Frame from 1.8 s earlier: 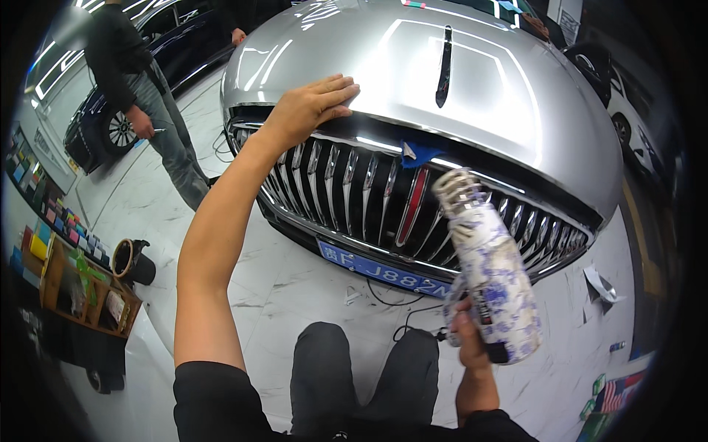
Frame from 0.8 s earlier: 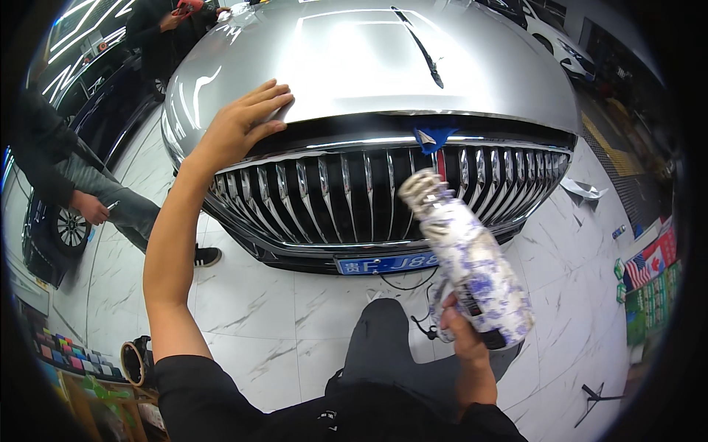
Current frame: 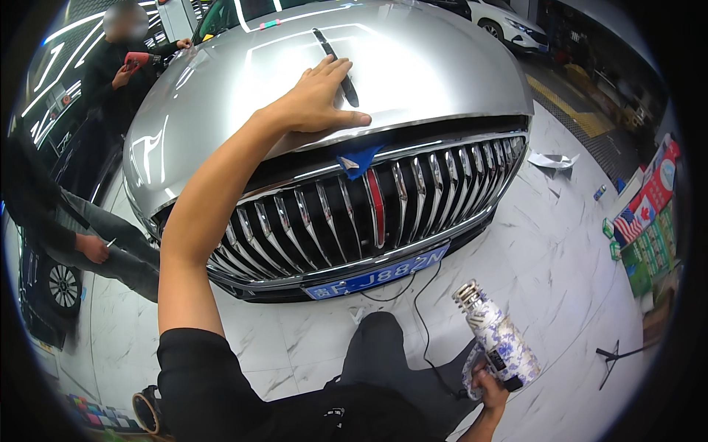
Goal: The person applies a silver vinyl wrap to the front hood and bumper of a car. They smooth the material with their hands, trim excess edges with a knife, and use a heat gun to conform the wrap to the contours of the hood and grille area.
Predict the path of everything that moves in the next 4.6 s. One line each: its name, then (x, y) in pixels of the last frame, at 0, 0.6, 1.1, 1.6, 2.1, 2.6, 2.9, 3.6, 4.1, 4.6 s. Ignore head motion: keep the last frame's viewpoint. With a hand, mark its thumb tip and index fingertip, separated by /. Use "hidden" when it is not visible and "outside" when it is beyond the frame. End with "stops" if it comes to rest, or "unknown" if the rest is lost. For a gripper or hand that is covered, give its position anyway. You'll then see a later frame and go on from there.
purple floral-patterned heat gun: (497, 337) (494, 332) (494, 340) (473, 314) (377, 302) (478, 275) (464, 303) (451, 323) (443, 315) (409, 288)
left hand: (365, 124)/(344, 63) (327, 144)/(322, 77) (394, 122)/(387, 58) (303, 142)/(313, 93) (188, 188)/(182, 147) (246, 162)/(231, 104) (280, 148)/(259, 89) (272, 158)/(246, 102) (243, 176)/(243, 125) (172, 206)/(167, 163)
right hand: (481, 374)/(480, 368) (478, 369)/(480, 355) (475, 375)/(473, 368) (454, 355)/(463, 330) (398, 338)/(403, 321) (450, 326)/(458, 305) (444, 345)/(453, 327) (437, 364)/(443, 346) (432, 358)/(440, 336) (395, 342)/(403, 326)

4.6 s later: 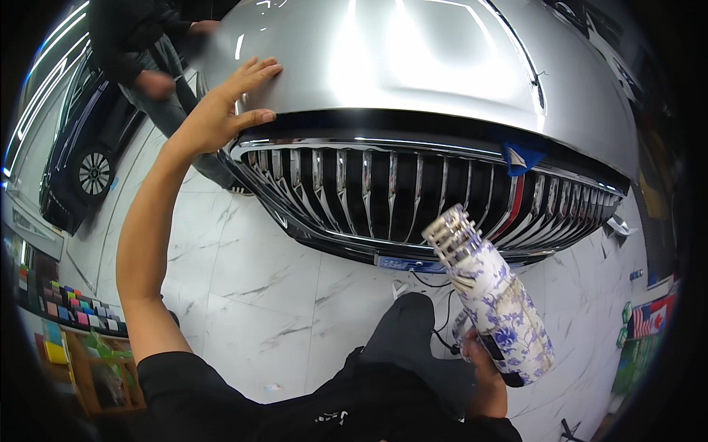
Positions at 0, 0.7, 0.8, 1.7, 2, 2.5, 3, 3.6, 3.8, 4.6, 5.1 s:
purple floral-patterned heat gun: (493, 296) (505, 316) (503, 321) (503, 300) (498, 308) (509, 324) (517, 332) (495, 348) (499, 352) stops
left hand: (271, 120)/(279, 67) (333, 114)/(330, 64) (352, 110)/(347, 64) (253, 114)/(252, 82) (291, 110)/(290, 78) (307, 105)/(304, 80) (310, 101)/(298, 77) (352, 100)/(353, 72) (354, 100)/(359, 71) (436, 111)/(439, 78) (442, 107)/(457, 82)
right hand: (460, 345)/(471, 331) (491, 353)/(502, 324) (489, 356)/(499, 330) (488, 346)/(492, 328) (490, 351)/(492, 335) (483, 361)/(483, 353) (493, 371)/(495, 361) (470, 382)/(476, 370) (474, 385)/(480, 374) stops

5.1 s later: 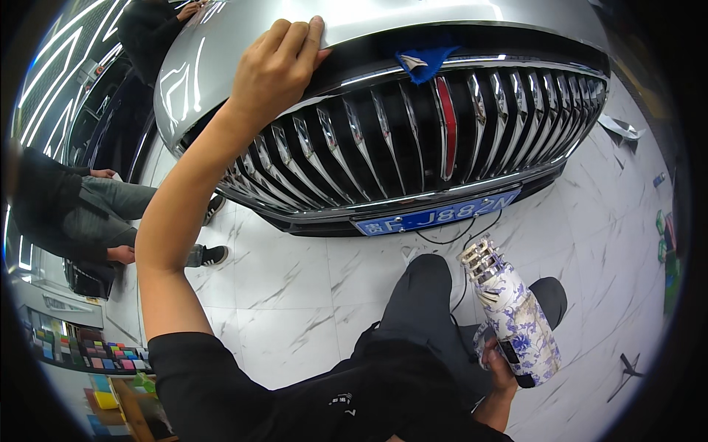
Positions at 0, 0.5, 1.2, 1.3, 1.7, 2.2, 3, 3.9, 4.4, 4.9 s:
purple floral-patterned heat gun: (512, 313) (515, 316) (532, 309) (536, 307) (560, 297) (571, 277) (585, 252) (564, 284) (568, 289) (571, 279)
left hand: (324, 53)/(322, 21) (370, 41)/(369, 16) (415, 33)/(416, 6) (414, 35)/(416, 8) (417, 38)/(410, 10) (427, 27)/(420, 6) (437, 31)/(435, 5) (426, 25)/(433, 1) (410, 24)/(416, 4) (397, 14)/outside
right hand: (489, 353)/(490, 342) (490, 353)/(491, 343) (510, 345)/(508, 336) (514, 344)/(510, 335) (542, 336)/(538, 323) (554, 315)/(551, 306) (566, 296)/(565, 282) (551, 322)/(548, 313) (555, 327)/(550, 318) (560, 320)/(552, 312)

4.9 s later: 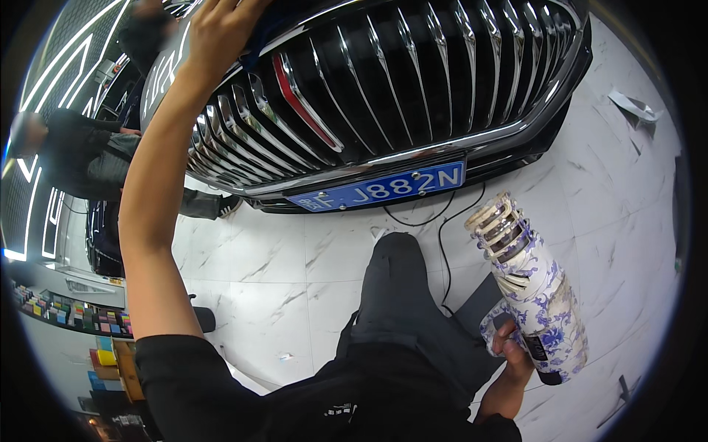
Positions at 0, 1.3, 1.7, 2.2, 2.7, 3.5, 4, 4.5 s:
purple floral-patterned heat gun: (535, 291) (580, 244) (568, 232) (560, 244) (563, 244) (560, 248) (556, 245) (629, 206)
right hand: (504, 344)/(504, 328) (553, 297)/(549, 289) (554, 285)/(546, 276) (555, 300)/(543, 288) (553, 296)/(544, 284) (550, 303)/(540, 288) (548, 301)/(538, 283) (600, 263)/(597, 239)

